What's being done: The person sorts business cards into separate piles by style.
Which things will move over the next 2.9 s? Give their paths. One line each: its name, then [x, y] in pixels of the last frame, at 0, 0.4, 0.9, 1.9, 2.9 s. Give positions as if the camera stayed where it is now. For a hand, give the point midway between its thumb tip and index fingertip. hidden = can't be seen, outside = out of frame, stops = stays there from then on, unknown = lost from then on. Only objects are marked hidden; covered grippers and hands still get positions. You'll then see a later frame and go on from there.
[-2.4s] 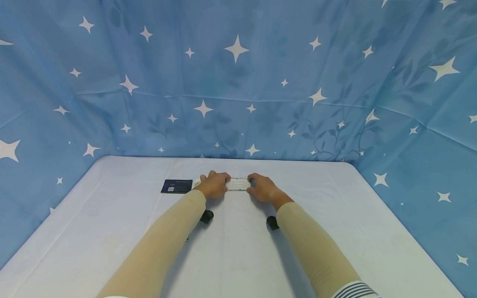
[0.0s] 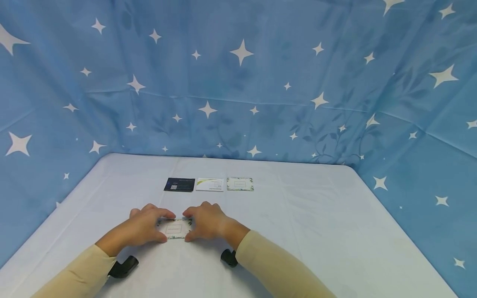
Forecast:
white floral-bordered business card: [175, 228] [176, 227] [202, 210] [240, 187] [241, 183]
left hand: [175, 232] [176, 229] [201, 211] [239, 189] [237, 182]
right hand: [187, 229] [189, 226] [215, 209] [251, 186] [254, 182]

